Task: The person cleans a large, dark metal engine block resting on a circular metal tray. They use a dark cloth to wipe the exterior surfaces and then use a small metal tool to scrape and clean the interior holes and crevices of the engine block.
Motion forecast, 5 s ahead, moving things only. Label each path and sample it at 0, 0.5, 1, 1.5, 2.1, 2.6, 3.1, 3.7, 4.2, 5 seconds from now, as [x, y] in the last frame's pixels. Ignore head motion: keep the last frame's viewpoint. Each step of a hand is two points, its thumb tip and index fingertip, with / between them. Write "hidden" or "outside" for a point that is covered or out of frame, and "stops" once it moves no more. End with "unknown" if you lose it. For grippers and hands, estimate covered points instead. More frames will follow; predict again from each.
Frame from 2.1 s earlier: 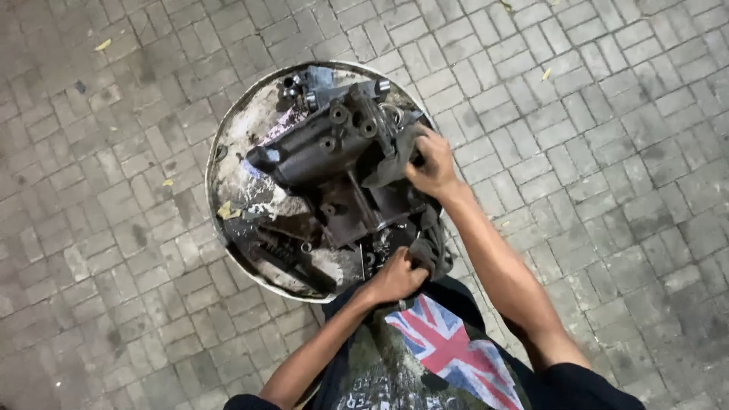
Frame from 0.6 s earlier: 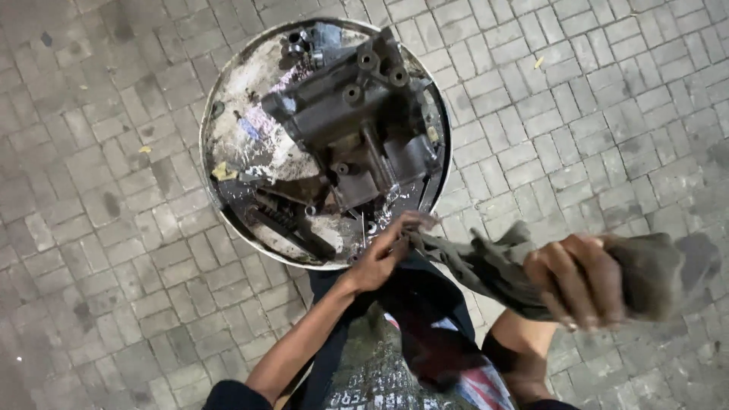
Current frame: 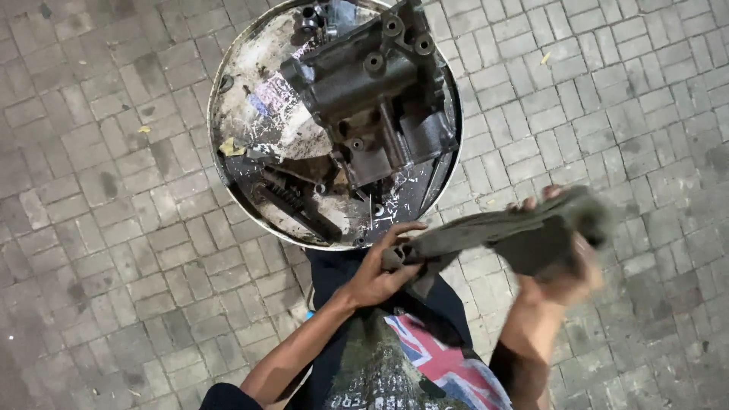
dark grey cloth: [507, 236] [392, 254] [363, 237] [347, 231] [350, 245] [351, 247] [309, 268] [285, 262] [319, 266] [356, 212]
left hand: [424, 266]/[428, 229] [371, 299]/[379, 280] [337, 275]/[351, 237] [321, 262]/[336, 228] [306, 263]/[332, 236] [315, 264]/[342, 238] [228, 204]/[322, 214] [266, 231]/[266, 238] [280, 201]/[283, 185] [340, 217]/[347, 206]
right hand: [562, 215]/[545, 209] [396, 230]/[398, 221] [355, 190]/[375, 182] [349, 186]/[372, 176] [369, 212]/[386, 197] [372, 208]/[378, 207] [374, 246]/[324, 237] [314, 275]/[316, 308] [329, 307]/[348, 293] [339, 193]/[356, 210]

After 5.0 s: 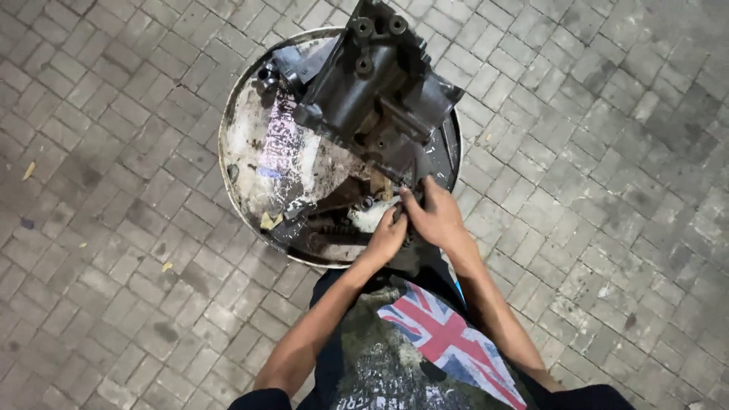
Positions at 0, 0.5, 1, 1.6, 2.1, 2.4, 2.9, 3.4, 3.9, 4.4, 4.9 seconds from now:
dark grey cloth: [417, 200] [421, 231] [421, 232] [415, 225] [406, 209] [413, 223] [410, 201] [410, 195] [410, 207] [409, 209] [412, 204]
left hand: [406, 214]/[401, 204] [417, 212]/[424, 204] [416, 216]/[416, 222] [413, 204]/[410, 196] [407, 217]/[403, 231] [411, 222]/[404, 241] [410, 220]/[405, 226] [416, 213]/[410, 223] [414, 225]/[398, 238] [412, 222]/[398, 238] [419, 224]/[399, 238]
right hand: [399, 192]/[418, 198] [409, 192]/[426, 183] [415, 197]/[429, 190] [412, 195]/[430, 195] [403, 214]/[415, 206] [408, 218]/[416, 219] [405, 210]/[422, 205] [409, 211]/[424, 204] [410, 222]/[424, 217] [410, 216]/[430, 210] [412, 214]/[432, 211]

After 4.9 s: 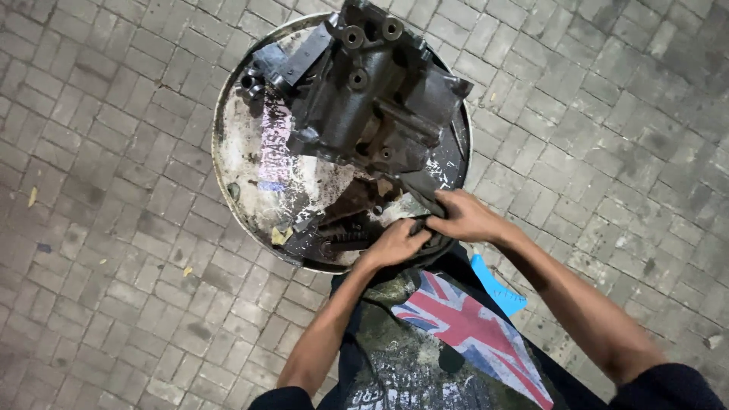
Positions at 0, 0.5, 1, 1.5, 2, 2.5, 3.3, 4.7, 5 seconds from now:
dark grey cloth: [426, 212] [411, 207] [406, 203] [401, 194] [400, 193] [409, 201] [422, 203] [428, 202] [433, 207]
left hand: [435, 233]/[416, 249] [421, 229]/[414, 242] [411, 227]/[410, 231] [402, 224]/[396, 240] [395, 226]/[388, 239] [414, 223]/[396, 245] [421, 214]/[410, 232] [420, 219]/[416, 224] [434, 227]/[427, 223]
right hand: [427, 223]/[448, 217] [401, 218]/[426, 213] [399, 216]/[414, 210] [394, 211]/[413, 203] [393, 216]/[414, 210] [415, 217]/[435, 209] [427, 200]/[442, 185] [421, 200]/[426, 182] [430, 198]/[450, 189]

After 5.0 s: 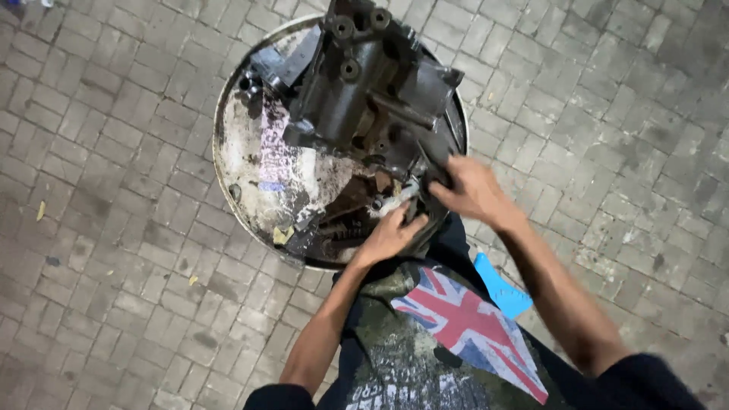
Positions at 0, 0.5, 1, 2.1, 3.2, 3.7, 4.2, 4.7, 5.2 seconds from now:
dark grey cloth: [431, 196] [429, 216] [354, 214] [400, 182] [395, 181] [397, 177] [385, 164] [392, 181] [391, 190]
left hand: [432, 214]/[426, 212] [415, 241]/[391, 242] [303, 248]/[289, 225] [391, 229]/[382, 231] [395, 241]/[394, 240] [395, 236]/[388, 237] [390, 226]/[375, 235] [387, 211]/[374, 220] [384, 215]/[374, 227]
right hand: [428, 188]/[447, 179] [435, 213]/[414, 180] [436, 180]/[409, 186] [393, 173]/[413, 120] [383, 184]/[408, 123] [388, 167]/[409, 109] [370, 170]/[388, 114] [361, 158]/[357, 119] [361, 155]/[350, 135]

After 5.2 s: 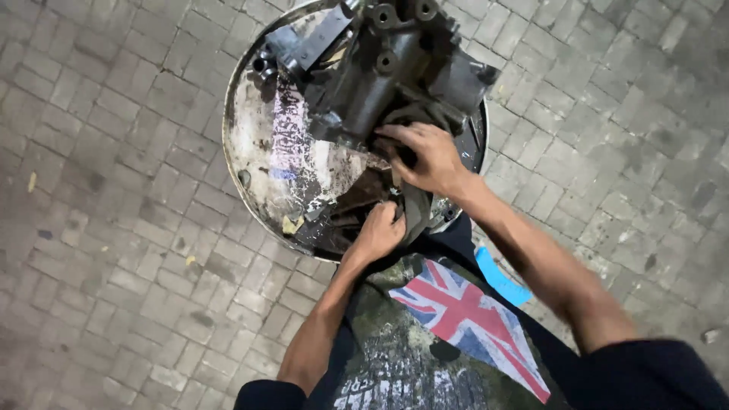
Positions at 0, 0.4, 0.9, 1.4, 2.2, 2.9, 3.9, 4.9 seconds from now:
dark grey cloth: [413, 188] [411, 185] [446, 182] [420, 185] [409, 197] [433, 205] [416, 190] [393, 177]
left hand: [402, 213]/[392, 224] [400, 202]/[397, 220] [417, 210]/[404, 227] [416, 214]/[404, 226] [406, 217]/[398, 228] [423, 233]/[420, 233] [395, 210]/[400, 226] [381, 223]/[372, 193]
right hand: [386, 151]/[377, 130] [388, 135]/[392, 127] [495, 127]/[492, 124] [402, 156]/[390, 137] [399, 153]/[403, 141] [436, 181]/[473, 151] [419, 156]/[423, 176] [396, 206]/[385, 179]

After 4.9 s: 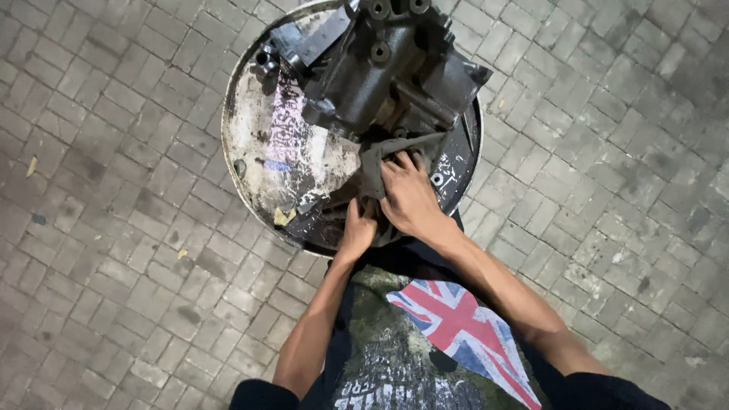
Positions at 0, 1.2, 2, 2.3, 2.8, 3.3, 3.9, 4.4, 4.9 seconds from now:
dark grey cloth: [385, 173] [385, 176] [393, 177] [433, 191] [444, 174] [422, 177] [432, 183] [431, 183] [412, 184]
left hand: [372, 220]/[365, 191] [372, 205]/[377, 185] [397, 199]/[389, 196] [406, 216]/[409, 220] [411, 202]/[420, 201] [420, 207]/[409, 220] [418, 202]/[412, 210] [417, 203]/[408, 206] [397, 219]/[395, 222]
right hand: [385, 200]/[376, 172] [397, 195]/[386, 164] [403, 195]/[392, 177] [463, 188]/[452, 175] [458, 180]/[459, 160] [420, 166]/[423, 151] [438, 170]/[442, 160] [435, 182]/[439, 175] [413, 177]/[417, 169]

